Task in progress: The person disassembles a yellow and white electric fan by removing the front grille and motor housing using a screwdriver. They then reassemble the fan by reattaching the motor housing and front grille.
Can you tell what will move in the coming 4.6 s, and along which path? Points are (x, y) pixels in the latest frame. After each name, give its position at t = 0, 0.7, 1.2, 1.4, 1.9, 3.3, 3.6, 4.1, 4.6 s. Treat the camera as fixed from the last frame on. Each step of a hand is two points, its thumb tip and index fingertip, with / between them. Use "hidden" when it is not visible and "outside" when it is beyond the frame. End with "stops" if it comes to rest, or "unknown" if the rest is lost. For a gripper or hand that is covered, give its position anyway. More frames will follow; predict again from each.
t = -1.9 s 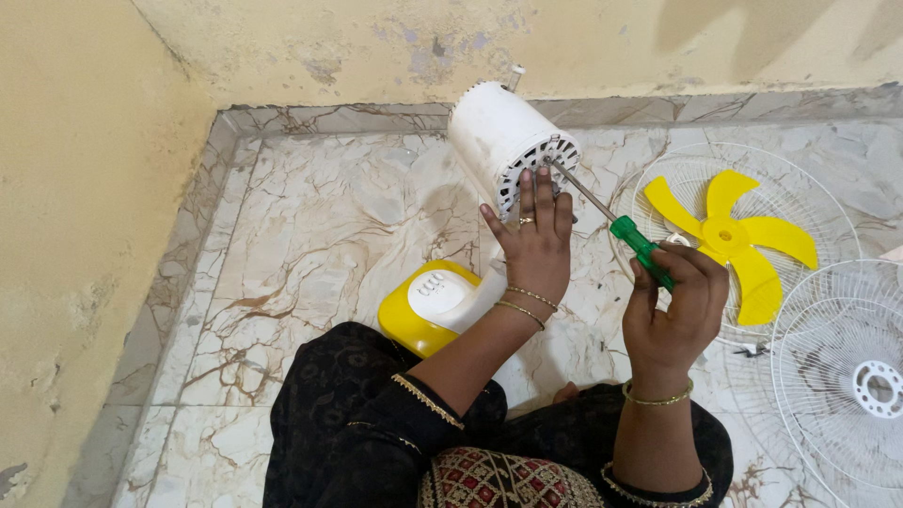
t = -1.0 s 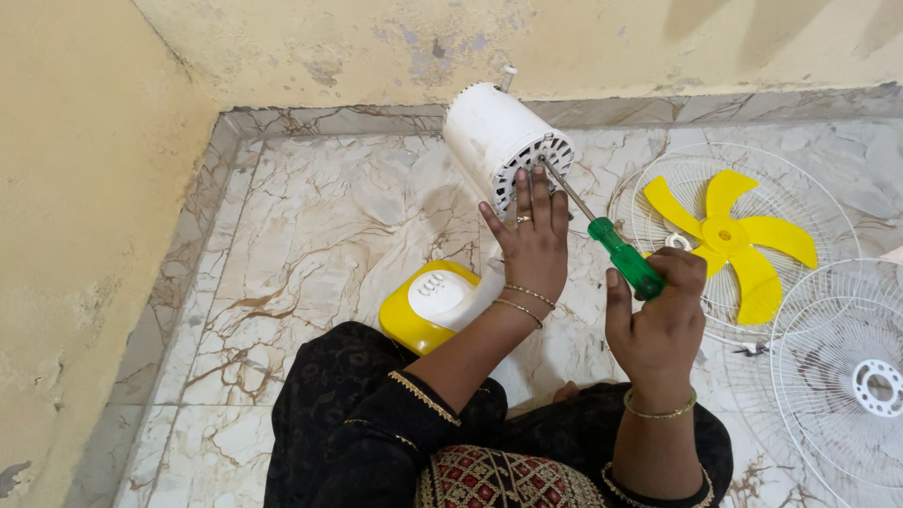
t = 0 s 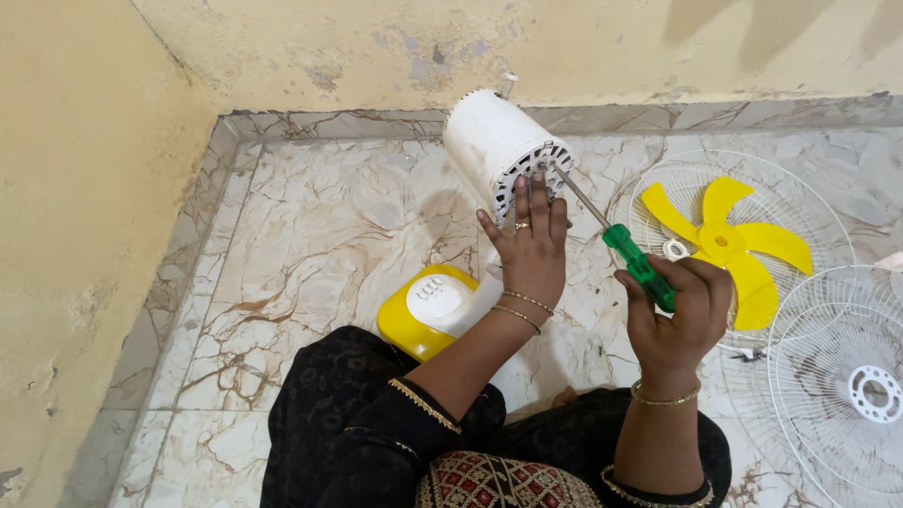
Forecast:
green-handled screwdriver: (615, 236) (607, 233) (603, 236) (605, 236) (601, 234) (595, 234) (595, 238) (599, 236) (585, 242)
right hand: (617, 270)/(657, 263) (615, 265)/(650, 260) (607, 285)/(663, 277) (610, 264)/(630, 273) (600, 267)/(644, 263) (605, 267)/(628, 264) (597, 272)/(643, 256) (599, 279)/(644, 261) (588, 269)/(619, 275)

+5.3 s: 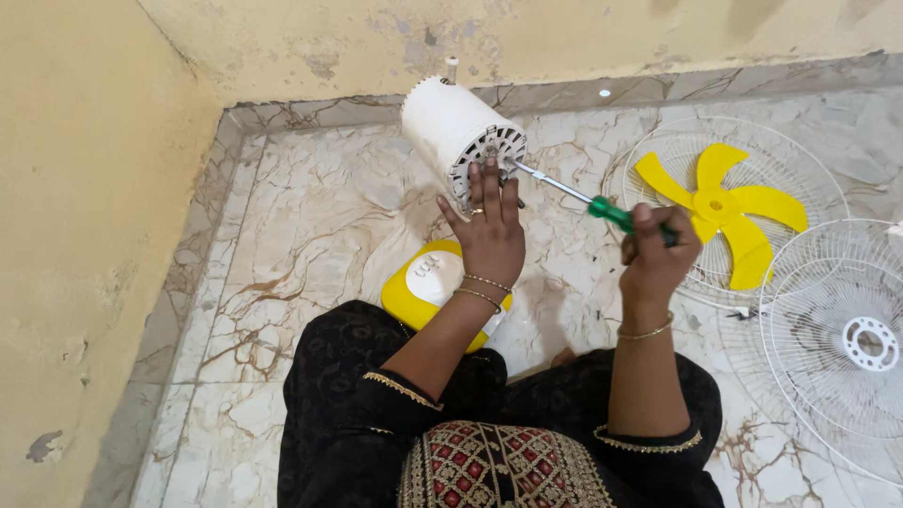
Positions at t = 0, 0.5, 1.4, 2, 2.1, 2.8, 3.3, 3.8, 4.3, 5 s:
yellow and white fan body: (460, 147) (435, 197) (462, 237) (462, 237) (456, 235) (459, 229) (479, 227) (476, 218) (461, 283) (412, 242)
green-handled screwdriver: (595, 206) (569, 238) (505, 259) stops
left hand: (510, 208)/(509, 177) (497, 259)/(482, 229) (550, 472)/(603, 433) (468, 260)/(423, 173) (462, 247)/(427, 167) (456, 181)/(447, 179) (485, 170)/(470, 168) (456, 232)/(474, 194) (468, 236)/(475, 221) (407, 263)/(411, 256)
right hand: (643, 205)/(644, 224) (575, 252)/(580, 248) (635, 307)/(635, 313) (592, 312)/(594, 314) (587, 297)/(587, 296) (480, 243)/(487, 235) (497, 225)/(506, 222) (481, 261)/(483, 256) (484, 256)/(486, 239) (425, 287)/(426, 287)

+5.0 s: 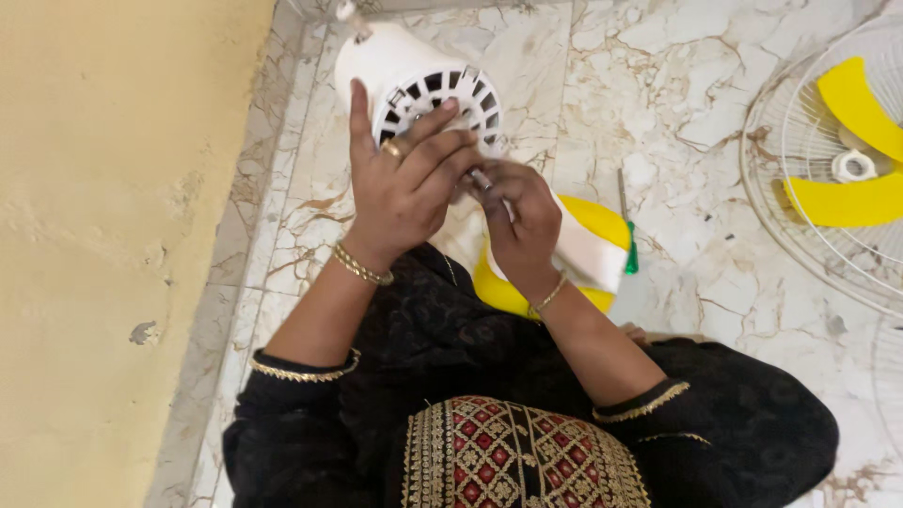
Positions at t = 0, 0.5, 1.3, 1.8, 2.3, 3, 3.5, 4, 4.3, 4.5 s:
yellow and white fan body: (473, 134) (403, 240) (479, 237) (484, 234) (489, 226) (482, 224) (493, 219) stops
left hand: (464, 164)/(471, 153) (367, 248)/(378, 238) (378, 252)/(378, 238) (382, 246)/(383, 231) (387, 235)/(371, 210) (386, 242)/(393, 234) (388, 249)/(399, 237) (390, 245)/(398, 228) (388, 243)/(399, 223) (389, 235)/(396, 217)
right hand: (490, 193)/(491, 194) (455, 247)/(449, 242) (414, 237)/(408, 233) (409, 241)/(410, 228) (406, 221)/(404, 213) (421, 231)/(413, 221) (427, 230)/(422, 221) (427, 233)/(421, 225) (424, 232)/(421, 223) (419, 227)/(417, 215)

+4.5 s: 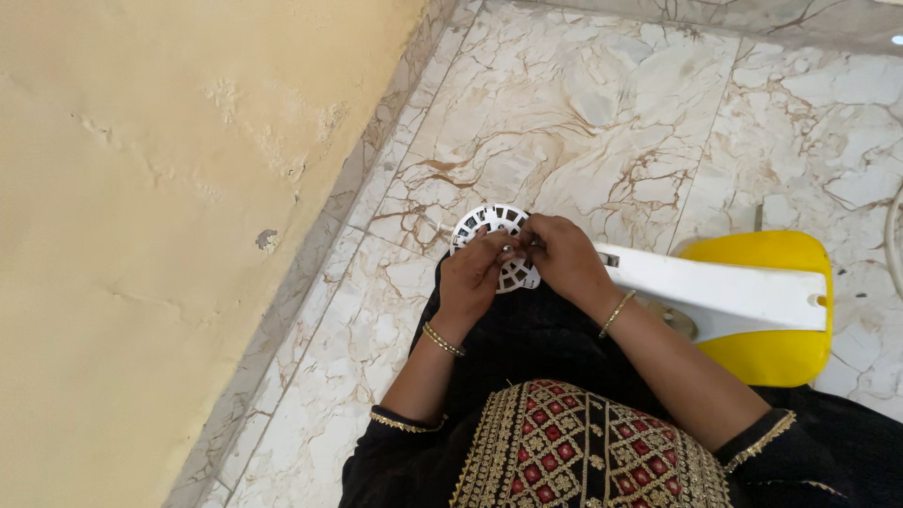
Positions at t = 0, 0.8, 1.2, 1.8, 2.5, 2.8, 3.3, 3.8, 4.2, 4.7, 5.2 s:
yellow and white fan body: (632, 270) (634, 267) (645, 277) (621, 272) (636, 269) (597, 266) (583, 271) (585, 271) (586, 272) (587, 271) (594, 270)
green-handled screwdriver: (759, 220) (759, 220) (759, 220) (727, 217) (873, 238) (578, 218) (564, 202) (565, 202) (561, 207) (560, 207) (566, 214)
left hand: (499, 253)/(514, 238) (499, 247)/(514, 234) (495, 255)/(508, 244) (471, 243)/(479, 229) (505, 230)/(507, 221) (500, 231)/(501, 222) (506, 232)/(509, 221) stops
right hand: (526, 250)/(528, 239) (525, 241)/(538, 233) (812, 208)/(833, 209) (749, 285)/(765, 267) outside (599, 208)/(636, 165) (564, 186)/(617, 160) (564, 183)/(619, 162) (554, 191)/(594, 151) (557, 190)/(591, 150) (571, 204)/(608, 186)

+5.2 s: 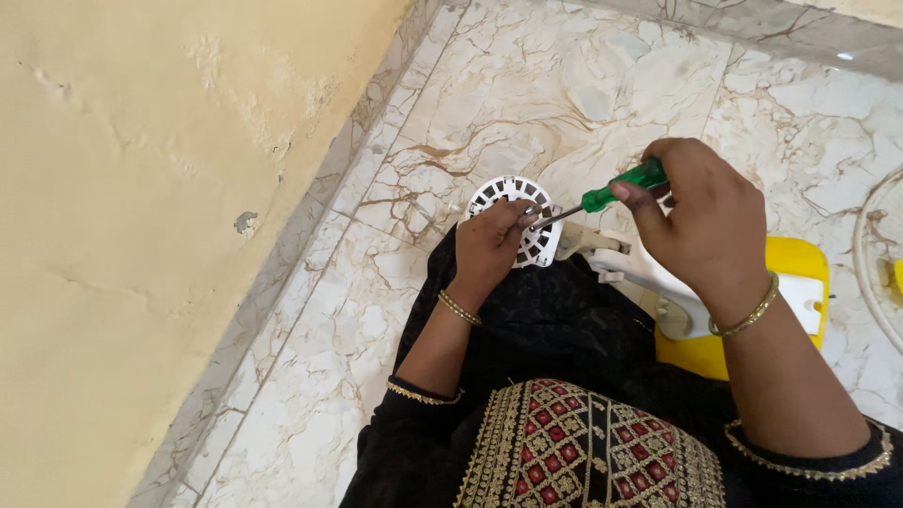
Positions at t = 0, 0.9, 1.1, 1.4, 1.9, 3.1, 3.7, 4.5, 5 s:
yellow and white fan body: (614, 261) (594, 254) (593, 255) (593, 255) (619, 255) (804, 263) (817, 263) (843, 261) (831, 268)
green-handled screwdriver: (597, 200) (585, 209) (579, 212) (579, 209) (602, 200) outside (897, 294) (865, 316) outside
left hand: (528, 218)/(533, 208) (528, 218)/(532, 208) (528, 216)/(533, 206) (531, 213)/(536, 206) (532, 213)/(539, 204) (771, 198)/(814, 186) (791, 199)/(837, 187) (807, 198)/(848, 191) (809, 205)/(851, 198)
right hand: (611, 185)/(649, 169) (585, 224)/(610, 203) (582, 225)/(602, 206) (581, 224)/(603, 206) (608, 217)/(640, 179) outside outside (810, 347)/outside outside

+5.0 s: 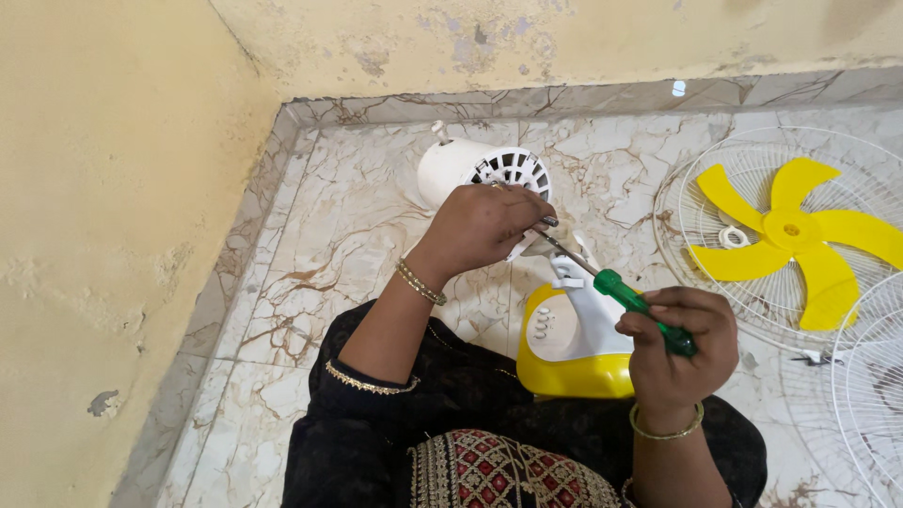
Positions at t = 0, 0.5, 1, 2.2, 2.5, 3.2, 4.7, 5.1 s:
green-handled screwdriver: (608, 282) (603, 277) (581, 291) (619, 270) (605, 278) (621, 267) (607, 282) (622, 273)
right hand: (627, 306)/(663, 316) (630, 297)/(660, 304) (593, 348)/(647, 326) (636, 290)/(684, 282) (627, 306)/(664, 302) (640, 281)/(702, 277) (616, 306)/(664, 294) (648, 282)/(678, 286)

